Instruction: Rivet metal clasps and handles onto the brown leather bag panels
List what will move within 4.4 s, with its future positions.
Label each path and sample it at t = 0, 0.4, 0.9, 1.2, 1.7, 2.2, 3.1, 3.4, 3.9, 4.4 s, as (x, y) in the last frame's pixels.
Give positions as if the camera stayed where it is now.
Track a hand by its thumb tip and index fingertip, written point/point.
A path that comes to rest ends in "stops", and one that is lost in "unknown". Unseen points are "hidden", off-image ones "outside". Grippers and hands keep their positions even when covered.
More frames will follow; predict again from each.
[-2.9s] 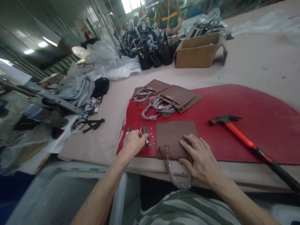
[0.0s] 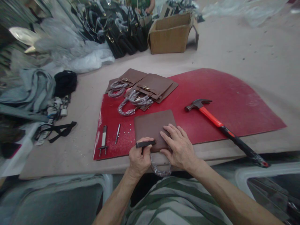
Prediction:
claw hammer with orange and black handle: (220, 126) (220, 126) (220, 126) (219, 134) (219, 150) (210, 152) (208, 128) stops
flat dark steel punch: (145, 144) (149, 142) (151, 141) (153, 138) (154, 138) (154, 139) (150, 144) (147, 146) (147, 146) (150, 145)
left hand: (148, 145)/(151, 141) (150, 143)/(154, 139) (153, 143)/(156, 141) (153, 143)/(156, 141) (153, 142)/(157, 140) (153, 142)/(157, 140) (153, 144)/(155, 142) (151, 145)/(154, 142) (152, 144)/(153, 141) (154, 144)/(157, 141)
right hand: (162, 149)/(161, 133) (163, 149)/(161, 133) (198, 130)/(201, 118) (213, 132)/(218, 133) (206, 151)/(217, 160) (200, 156)/(209, 164) (164, 146)/(165, 131) stops

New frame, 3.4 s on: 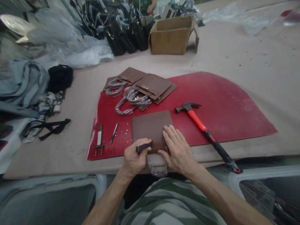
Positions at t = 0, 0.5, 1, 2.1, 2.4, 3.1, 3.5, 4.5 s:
claw hammer with orange and black handle: (204, 130) (204, 130) (204, 130) (204, 130) (204, 130) (225, 137) (269, 161) (201, 131)
flat dark steel punch: (144, 147) (144, 146) (148, 146) (152, 142) (154, 141) (156, 139) (157, 138) (152, 140)
left hand: (148, 146)/(151, 143) (149, 145)/(150, 142) (151, 145)/(154, 142) (154, 143)/(157, 141) (156, 143)/(158, 141) (156, 143)/(159, 141) (156, 143)/(159, 142) (154, 142)/(156, 141)
right hand: (161, 148)/(162, 132) (160, 148)/(162, 132) (161, 148)/(162, 132) (161, 148)/(162, 132) (173, 144)/(176, 127) (219, 139)/(225, 154) (247, 172)/(250, 184) (159, 147)/(159, 128)

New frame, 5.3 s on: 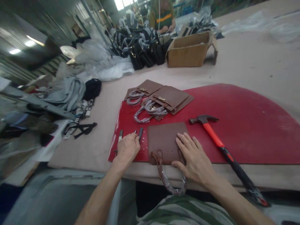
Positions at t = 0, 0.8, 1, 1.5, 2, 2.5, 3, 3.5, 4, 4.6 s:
claw hammer with orange and black handle: (221, 148) (221, 148) (221, 148) (221, 148) (221, 148) (222, 154) (242, 163) (234, 172) (226, 142) (230, 144)
thin round metal punch: (135, 133) (134, 135) (132, 135) (162, 145) (168, 148) (169, 149) (170, 149) (170, 151) (169, 150) (141, 135)
left hand: (137, 137)/(136, 139) (132, 138)/(131, 140) (136, 133)/(133, 130) (164, 144)/(164, 145) (167, 150)/(172, 152) (169, 151)/(172, 152) (169, 151)/(172, 153) (169, 152)/(173, 153) (169, 152)/(172, 153) (143, 135)/(144, 136)
right hand: (174, 159)/(176, 139) (174, 159)/(175, 139) (174, 159)/(175, 139) (173, 160)/(174, 139) (173, 161)/(174, 140) (218, 152)/(222, 152) (224, 163)/(235, 175) (219, 176)/(235, 189) (216, 141)/(214, 135) (174, 161)/(175, 142)

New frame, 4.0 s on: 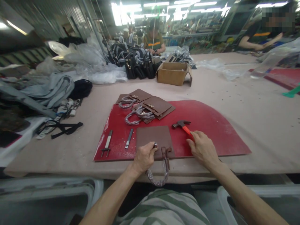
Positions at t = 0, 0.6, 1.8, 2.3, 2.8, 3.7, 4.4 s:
brown leather bag panel with handle: (154, 139) (154, 139) (97, 161) hidden hidden hidden hidden
brown leather bag panel with clasp and handle: (157, 106) (157, 106) (157, 106) (157, 106) (157, 106) (155, 138) (154, 138)
thin round metal punch: (155, 146) (132, 132) hidden (125, 138) stops
left hand: (155, 148)/(157, 149) (134, 133)/(134, 134) (79, 199)/(88, 203) unknown
right hand: (189, 139)/(188, 135) (158, 157)/(160, 141) (160, 160)/(161, 144) (168, 139)/(169, 133) (169, 139)/(169, 133) (165, 148)/(167, 134) (157, 152)/(157, 138)

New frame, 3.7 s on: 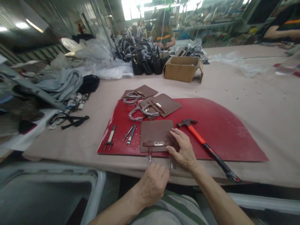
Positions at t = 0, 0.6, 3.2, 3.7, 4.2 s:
thin round metal punch: (127, 134) (127, 134) hidden (122, 130) (128, 128)
right hand: (167, 146)/(170, 132) (159, 150)/(160, 136) unknown

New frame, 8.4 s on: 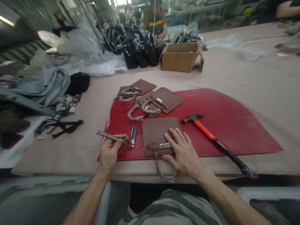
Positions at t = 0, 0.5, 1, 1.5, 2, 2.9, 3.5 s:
long two-pronged metal punch: (113, 137) (111, 132) (118, 135) (130, 144) (129, 149) (136, 152) (133, 149)
left hand: (122, 139)/(123, 136) (123, 133)/(122, 131) (129, 137)/(128, 134) (140, 145)/(139, 142) (141, 149)/(139, 145) (145, 150)/(145, 146) (142, 149)/(142, 145)

